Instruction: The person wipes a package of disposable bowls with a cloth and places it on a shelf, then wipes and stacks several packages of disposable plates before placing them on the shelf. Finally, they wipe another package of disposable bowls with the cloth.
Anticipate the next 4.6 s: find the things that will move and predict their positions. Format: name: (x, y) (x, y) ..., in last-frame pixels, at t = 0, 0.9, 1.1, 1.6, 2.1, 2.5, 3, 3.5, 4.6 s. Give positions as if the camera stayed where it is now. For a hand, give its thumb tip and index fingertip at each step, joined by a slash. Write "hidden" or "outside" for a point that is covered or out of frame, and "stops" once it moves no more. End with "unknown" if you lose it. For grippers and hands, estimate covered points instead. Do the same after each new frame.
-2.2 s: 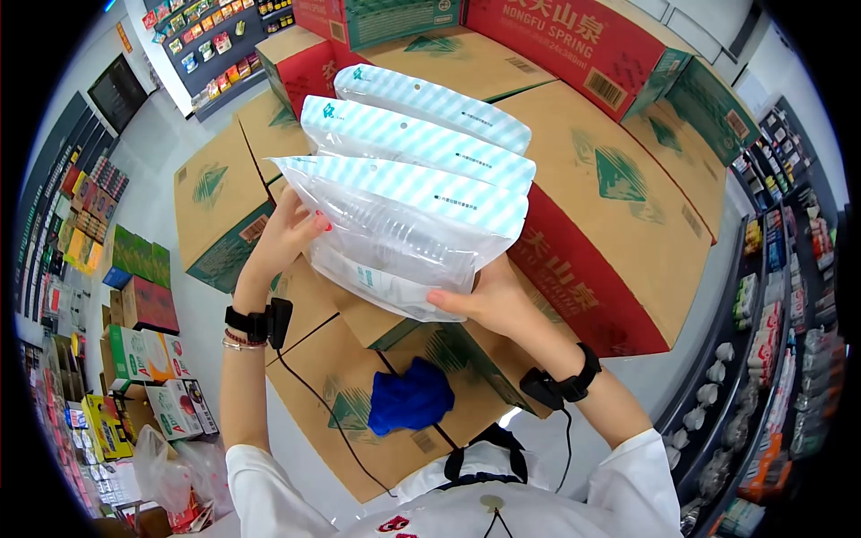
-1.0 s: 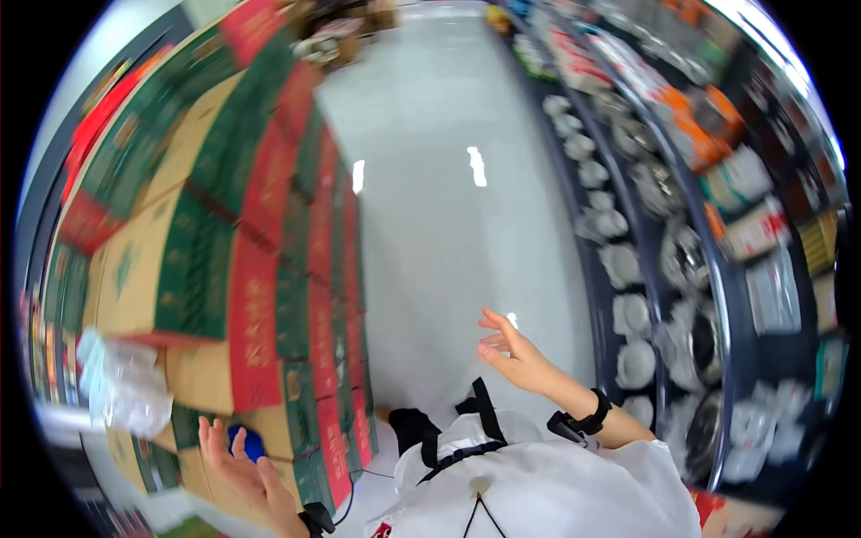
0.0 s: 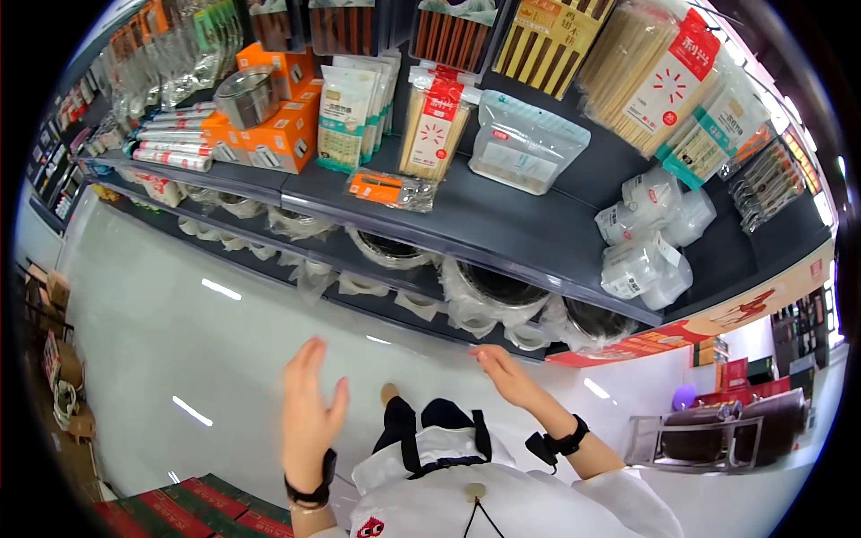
clear pack of disposable plates with striped top: (525, 144) (524, 140) (526, 144) (502, 231) (378, 387) (361, 533) outside hidden hidden
left hand: (338, 378)/(319, 339) (400, 307)/(390, 283) (428, 288)/(423, 263) (519, 291)/(477, 250) (389, 425)/(373, 426) outside outside unknown
right hand: (480, 356)/(471, 352) (553, 155)/(560, 153) (549, 164)/(551, 155) (554, 221)/(535, 210) (441, 357)/(413, 342) (391, 498)/(368, 484) outside unknown

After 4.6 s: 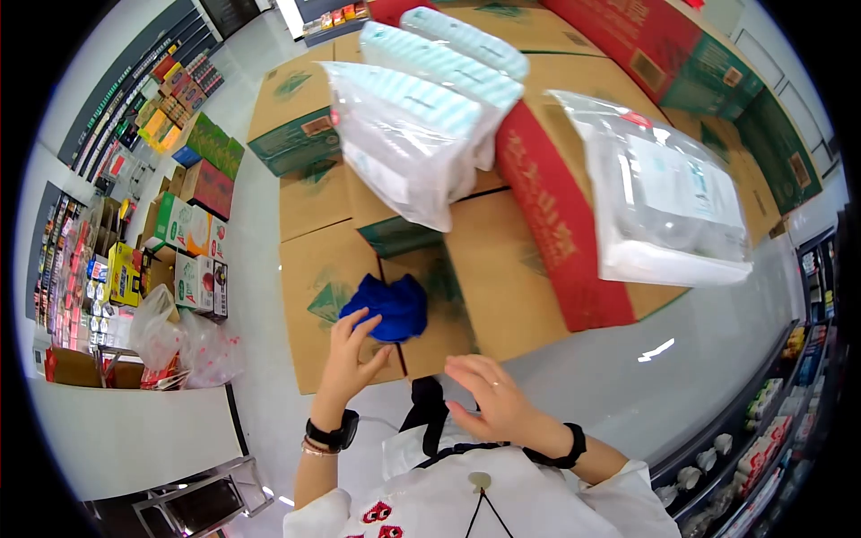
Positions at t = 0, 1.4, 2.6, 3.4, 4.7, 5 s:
blue cloth: (387, 307) (357, 320) (358, 327) (370, 344) (369, 325) (369, 327)
left hand: (388, 349)/(376, 311) (337, 364)/(325, 315) (263, 323)/(269, 312) (291, 368)/(299, 359) (309, 322)/(303, 313) (313, 329)/(309, 315)
right hand: (452, 402)/(449, 366) (364, 316)/(358, 302) (413, 321)/(419, 309) (441, 377)/(437, 361) (421, 338)/(434, 327) (418, 340)/(430, 335)

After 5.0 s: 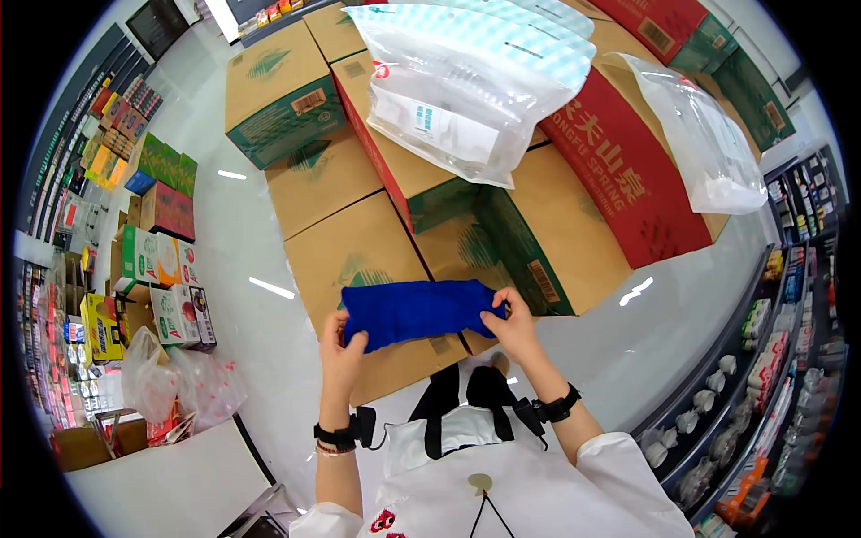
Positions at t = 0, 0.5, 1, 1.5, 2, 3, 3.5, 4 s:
blue cloth: (420, 311) (595, 410) (646, 524) outside outside outside outside outside
left hand: (363, 329)/(352, 314) (586, 450)/(602, 427) (646, 506)/(647, 492) outside outside outside outside outside
right hand: (483, 311)/(495, 303) (619, 394)/(606, 387) (665, 536)/(667, 526) outside outside outside outside outside

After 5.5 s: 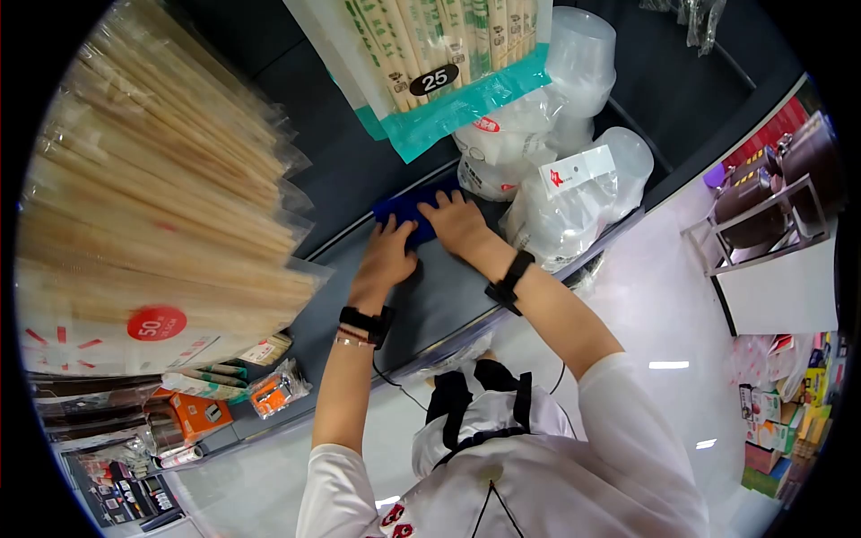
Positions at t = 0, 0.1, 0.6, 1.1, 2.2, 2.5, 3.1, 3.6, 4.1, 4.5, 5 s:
blue cloth: (417, 213) (429, 232) (441, 303) (352, 360) (422, 221) (443, 278) (367, 349) (331, 445) outside outside outside
left hand: (407, 249)/(412, 217) (416, 271)/(419, 240) (433, 342)/(434, 322) (357, 395)/(347, 374) (415, 265)/(417, 230) (423, 323)/(434, 297) (350, 382)/(350, 366) (361, 494)/(341, 486) outside outside outside
right hand: (439, 222)/(421, 199) (453, 247)/(431, 223) (470, 326)/(443, 303) (372, 372)/(348, 355) (431, 230)/(426, 207) (457, 292)/(449, 264) (384, 364)/(365, 340) (352, 435)/(332, 419) outside outside outside

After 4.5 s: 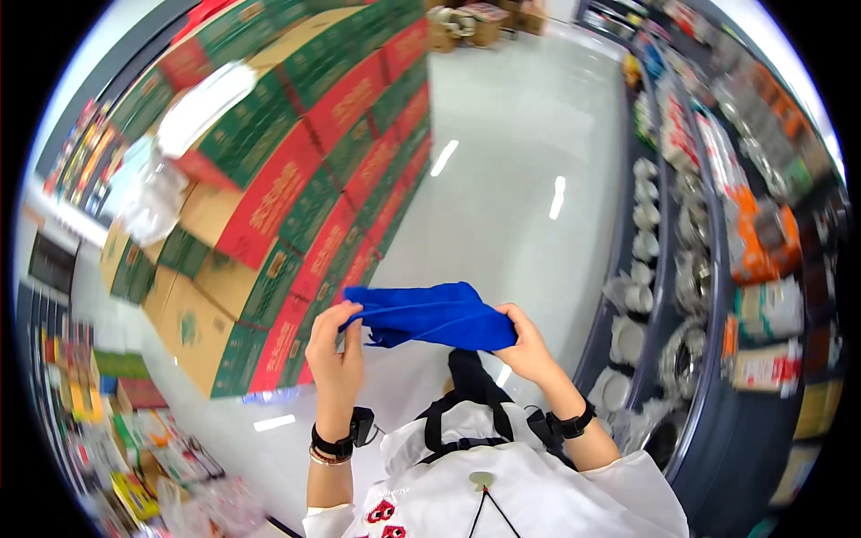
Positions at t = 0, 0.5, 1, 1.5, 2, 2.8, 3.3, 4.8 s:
blue cloth: (430, 316) (300, 312) (249, 284) (253, 277) (297, 256) (214, 215) (254, 257) (275, 260)
left hand: (353, 315)/(354, 305) (243, 304)/(242, 300) (198, 298)/(196, 295) (198, 277)/(193, 271) (299, 301)/(321, 305) (173, 295)/(167, 286) (216, 313)/(200, 316) (261, 287)/(254, 272)
right hand: (480, 337)/(484, 313) (368, 303)/(359, 285) (296, 249)/(301, 240) (287, 256)/(294, 273) (268, 226)/(259, 232) (276, 144)/(266, 137) (295, 229)/(281, 199) (283, 251)/(270, 256)

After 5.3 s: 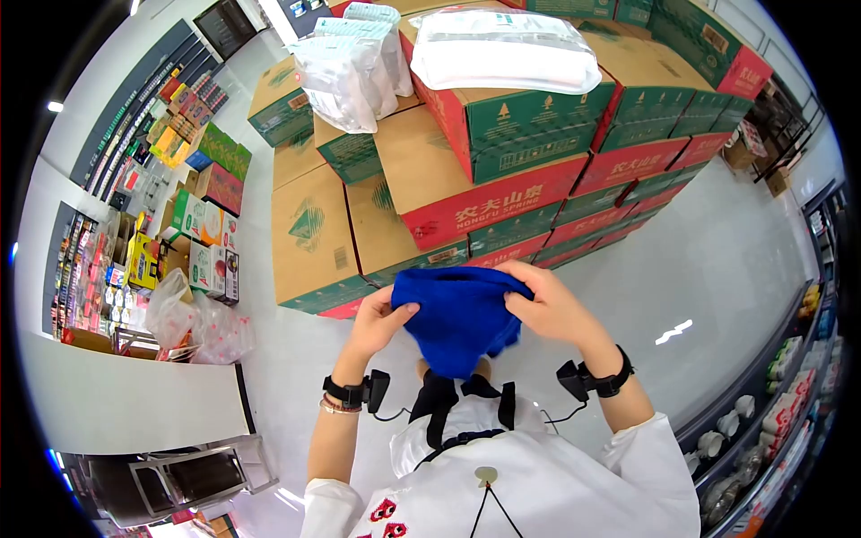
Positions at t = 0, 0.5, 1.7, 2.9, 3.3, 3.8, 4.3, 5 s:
clear pack of disposable plates with striped top: (336, 86) (336, 86) (336, 86) (336, 86) (336, 86) (338, 89) (282, 173) (297, 225)
blue cloth: (460, 316) (410, 242) (326, 216) (346, 123) (349, 121) (350, 134) (320, 185) (341, 207)
left hand: (416, 307)/(422, 291) (364, 257)/(369, 237) (290, 229)/(264, 196) (302, 174)/(319, 142) (290, 104)/(296, 96) (281, 110)/(294, 106) (247, 216)/(247, 210) (283, 270)/(276, 262)
right hand: (510, 297)/(486, 278) (456, 249)/(463, 203) (363, 232)/(351, 207) (344, 112)/(372, 102) (344, 111)/(375, 95) (344, 122)/(374, 111) (316, 177)/(323, 166) (334, 197)/(342, 188)

